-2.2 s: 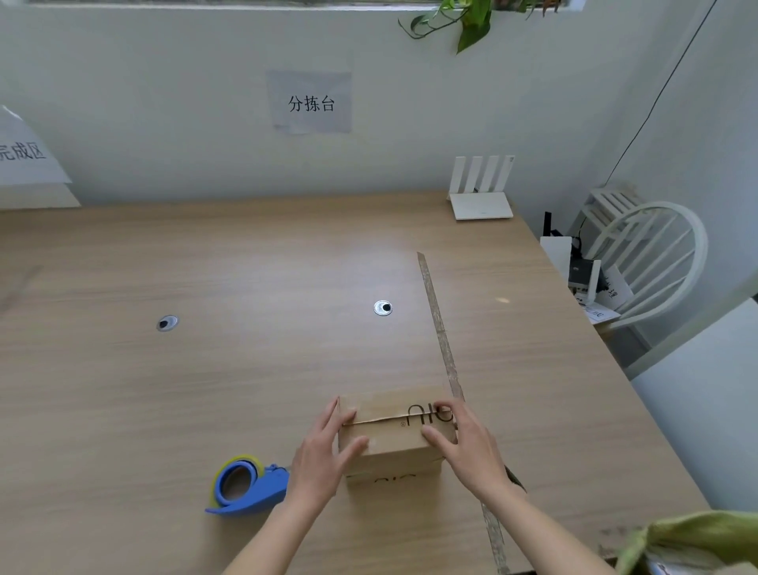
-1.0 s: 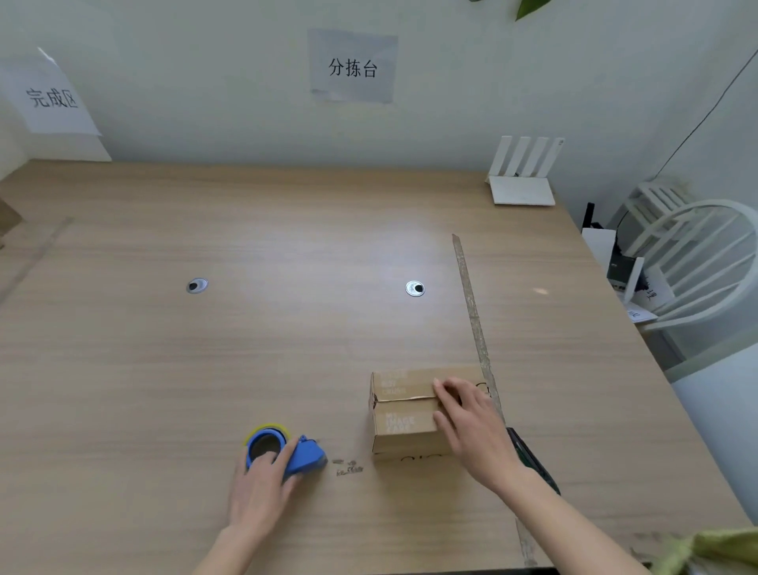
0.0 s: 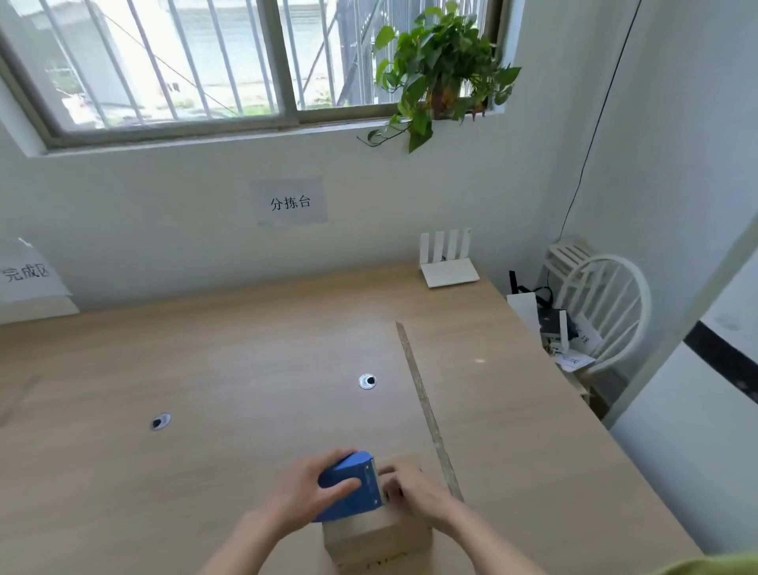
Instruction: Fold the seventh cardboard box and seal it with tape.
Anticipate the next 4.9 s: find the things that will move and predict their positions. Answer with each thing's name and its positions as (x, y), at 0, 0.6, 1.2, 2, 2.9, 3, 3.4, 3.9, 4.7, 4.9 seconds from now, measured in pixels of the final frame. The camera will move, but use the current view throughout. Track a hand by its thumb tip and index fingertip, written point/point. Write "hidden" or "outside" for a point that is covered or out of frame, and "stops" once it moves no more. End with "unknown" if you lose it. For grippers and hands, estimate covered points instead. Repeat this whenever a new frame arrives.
brown cardboard box with black lettering: (379, 524) (397, 493) (397, 493) (397, 493) (397, 493) (397, 493) (403, 489) (365, 501) (282, 466) (267, 465)
blue tape dispenser with tape roll: (341, 488) (347, 488) (332, 498) (349, 486) (351, 486) (352, 485) (357, 487) (320, 493) (261, 475) (245, 482)
left hand: (357, 479)/(361, 454) (362, 480)/(366, 458) (353, 478)/(342, 467) (373, 470)/(356, 457) (378, 468)/(359, 454) (378, 468)/(359, 454) (383, 472)/(365, 454) (345, 477)/(328, 463) (280, 454)/(273, 446) (262, 461)/(256, 455)
right hand: (391, 477)/(375, 474) (378, 471)/(381, 479) (433, 457)/(433, 469) (450, 474)/(449, 484) (439, 494)/(444, 505) (435, 493)/(450, 504) (408, 505)/(405, 443) (407, 543)/(408, 487) (332, 493)/(304, 442) (325, 500)/(295, 445)

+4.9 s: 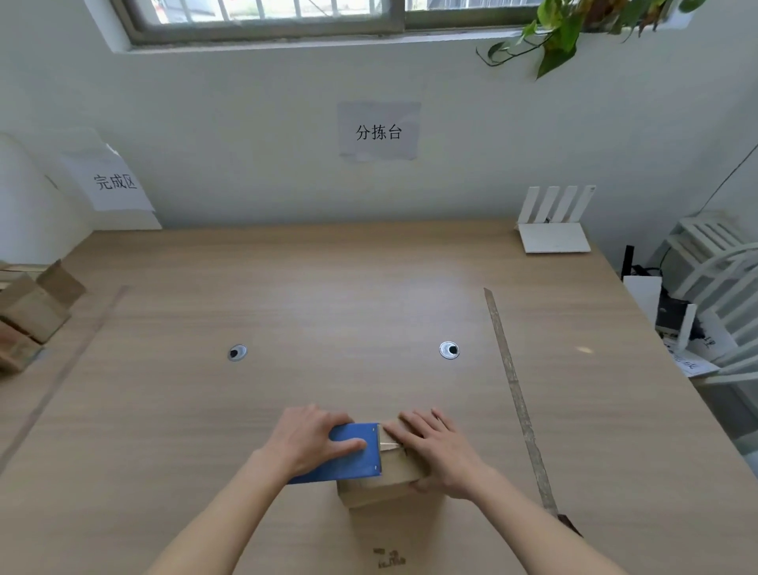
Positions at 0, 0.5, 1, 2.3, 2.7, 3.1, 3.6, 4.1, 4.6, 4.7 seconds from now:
brown cardboard box with black lettering: (391, 467) (412, 475) (411, 478) (417, 476) (423, 486) (406, 444) (413, 457) stops
blue tape dispenser with tape roll: (338, 453) (305, 468) (316, 476) (294, 491) (290, 494) (290, 494) (290, 494) (294, 494) (323, 490) (332, 470)
left hand: (361, 438)/(349, 425) (330, 454)/(313, 443) (338, 461)/(320, 455) (329, 477)/(311, 463) (410, 494)/(417, 449) (404, 466)/(378, 425) (409, 494)/(390, 450) (327, 514)/(312, 471) (327, 487)/(326, 449) (335, 472)/(337, 432)
right hand: (417, 484)/(388, 419) (448, 501)/(420, 433) (423, 515)/(418, 450) (377, 465)/(400, 423) (435, 483)/(471, 444) (414, 455)/(431, 423) (423, 468)/(423, 434) (421, 482)/(421, 443) (404, 467)/(403, 430) (395, 453)/(390, 419)

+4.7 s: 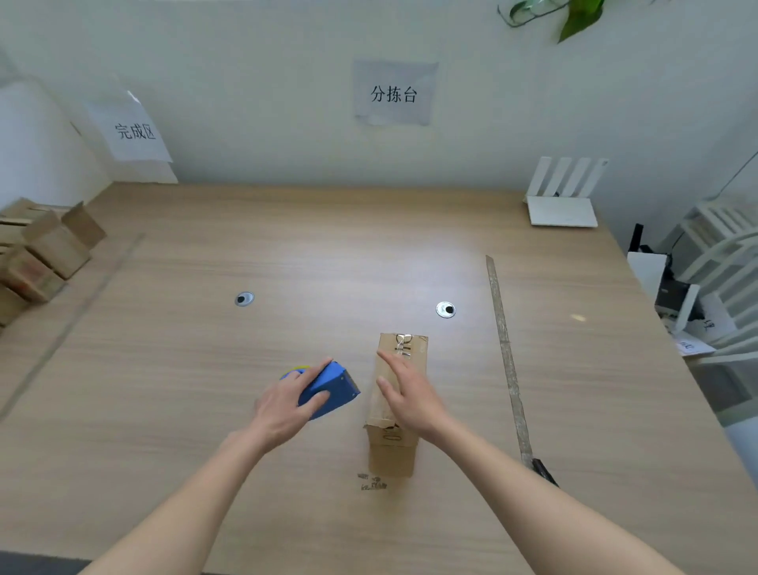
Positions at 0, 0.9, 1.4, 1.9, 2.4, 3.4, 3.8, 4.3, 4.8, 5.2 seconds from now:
blue tape dispenser with tape roll: (322, 391) (331, 340) (317, 392) (307, 409) (304, 416) (307, 418) (333, 415) (311, 423) (294, 428) (285, 432)
left hand: (325, 390)/(328, 356) (344, 337)/(357, 301) (335, 380)/(345, 354) (327, 395)/(333, 378) (323, 402)/(328, 384) (327, 403)/(332, 386) (353, 408)/(343, 392) (334, 411)/(321, 407) (307, 452)/(310, 414) (342, 420)/(345, 389)
right hand: (380, 377)/(379, 350) (375, 332)/(373, 319) (418, 410)/(424, 397) (452, 434)/(457, 424) (438, 435)/(443, 425) (358, 407)/(384, 370) (356, 412)/(383, 369) (357, 424)/(381, 379) (346, 424)/(378, 372) (354, 429)/(380, 394)

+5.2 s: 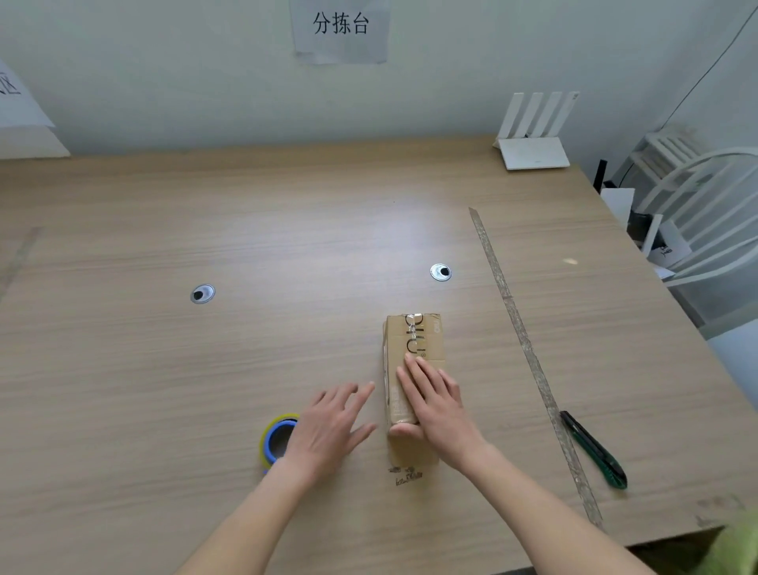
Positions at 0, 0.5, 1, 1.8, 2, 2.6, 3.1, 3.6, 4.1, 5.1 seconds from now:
brown cardboard box with black lettering: (415, 377) (421, 378) (421, 380) (412, 378) (416, 387) (408, 376) (401, 368) stops
blue tape dispenser with tape roll: (288, 441) (288, 441) (288, 441) (288, 441) (288, 441) (288, 441) (288, 441) (302, 439) (310, 400) (292, 335)
left hand: (373, 421)/(366, 384) (412, 428)/(401, 392) (415, 423)/(414, 384) (389, 411)/(402, 378) (385, 386)/(375, 357) (426, 394)/(401, 356) (410, 403)/(391, 354) (342, 464)/(318, 421) (331, 417)/(320, 380) (316, 382)/(308, 327)
right hand: (387, 428)/(403, 379) (433, 429)/(426, 381) (443, 440)/(427, 383) (450, 368)/(408, 331) (457, 382)/(420, 336) (438, 377)/(439, 346) (427, 392)/(424, 357) (414, 390)/(418, 355) (380, 382)/(371, 353) (344, 329)/(316, 321)

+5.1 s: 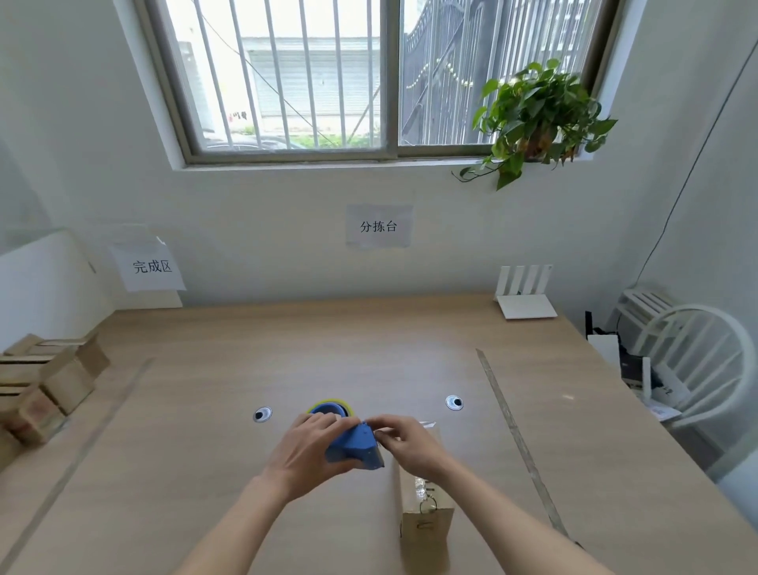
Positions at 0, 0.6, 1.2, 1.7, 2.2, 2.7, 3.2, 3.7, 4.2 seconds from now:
blue tape dispenser with tape roll: (345, 436) (348, 440) (361, 452) (366, 456) (364, 468) (366, 465) (373, 502) (374, 507) (360, 508)
left hand: (362, 464)/(358, 428) (363, 468)/(361, 429) (373, 470)/(377, 428) (378, 472)/(384, 429) (374, 482)/(382, 441) (377, 486)/(385, 446) (392, 504)/(388, 461) (392, 501)/(386, 477) (379, 500)/(373, 477)
right hand: (379, 432)/(361, 426) (400, 442)/(375, 445) (395, 457)/(389, 450) (409, 458)/(395, 452) (419, 468)/(415, 457) (401, 466)/(397, 467) (445, 499)/(441, 498) (457, 504)/(455, 501) (464, 510)/(463, 493)

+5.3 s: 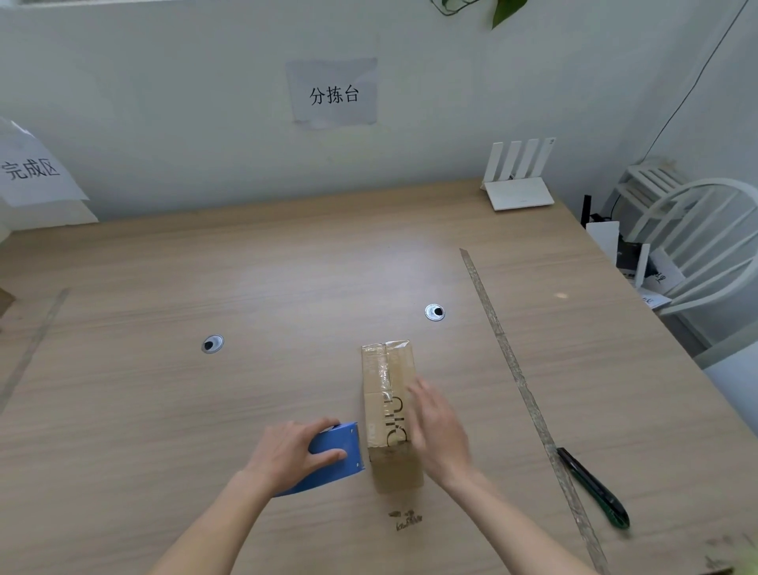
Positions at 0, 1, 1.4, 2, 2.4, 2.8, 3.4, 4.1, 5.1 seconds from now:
brown cardboard box with black lettering: (391, 403) (399, 406) (396, 405) (397, 408) (399, 407) (396, 406) (396, 404) (384, 347) outside
blue tape dispenser with tape roll: (320, 459) (314, 457) (306, 479) (295, 482) (295, 482) (295, 482) (295, 482) (295, 482) hidden
left hand: (344, 447)/(338, 419) (335, 468)/(323, 448) (331, 523)/(321, 471) (378, 455)/(370, 411) (380, 461)/(376, 418) (382, 462)/(379, 418) (393, 453)/(381, 412) (383, 337)/(365, 327) outside
right hand: (412, 405)/(409, 382) (366, 460)/(370, 412) (354, 462)/(367, 398) (382, 471)/(376, 400) (418, 455)/(402, 405) (428, 457)/(403, 408) (427, 435)/(404, 405) (400, 339)/(397, 317) outside

